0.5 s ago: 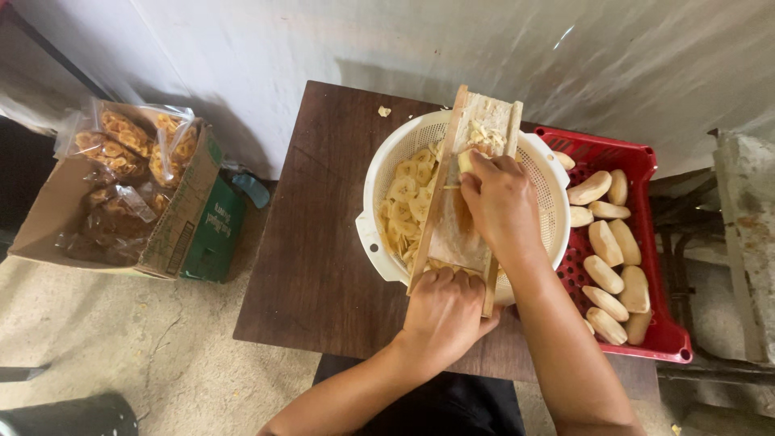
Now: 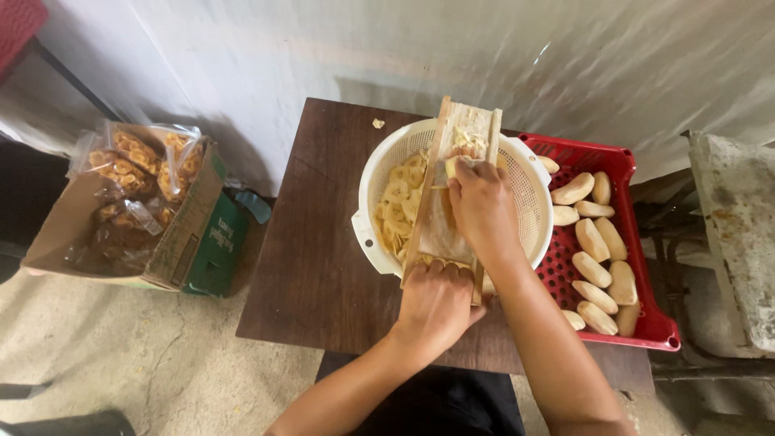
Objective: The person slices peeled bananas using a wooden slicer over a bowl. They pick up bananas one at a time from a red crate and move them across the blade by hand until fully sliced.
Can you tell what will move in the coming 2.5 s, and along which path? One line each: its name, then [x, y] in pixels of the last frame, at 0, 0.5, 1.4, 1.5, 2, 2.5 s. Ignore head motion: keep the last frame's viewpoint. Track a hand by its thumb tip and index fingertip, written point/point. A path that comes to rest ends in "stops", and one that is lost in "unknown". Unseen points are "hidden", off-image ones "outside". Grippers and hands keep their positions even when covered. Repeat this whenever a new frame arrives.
peeled banana piece: [455, 167] [452, 152] [448, 140] [446, 136] [456, 183] [445, 152]
wooden slicer: [454, 201] [453, 188] [450, 195] [452, 189] [449, 186] [448, 182]
left hand: [481, 306]/[460, 285] [480, 299]/[457, 284] [476, 304]/[455, 282] [478, 301]/[454, 281] [486, 288]/[457, 283] [481, 287]/[453, 283]
right hand: [455, 175]/[457, 154] [451, 167]/[455, 145] [443, 150]/[446, 137] [444, 147]/[448, 137] [457, 199]/[460, 177] [446, 161]/[447, 143]

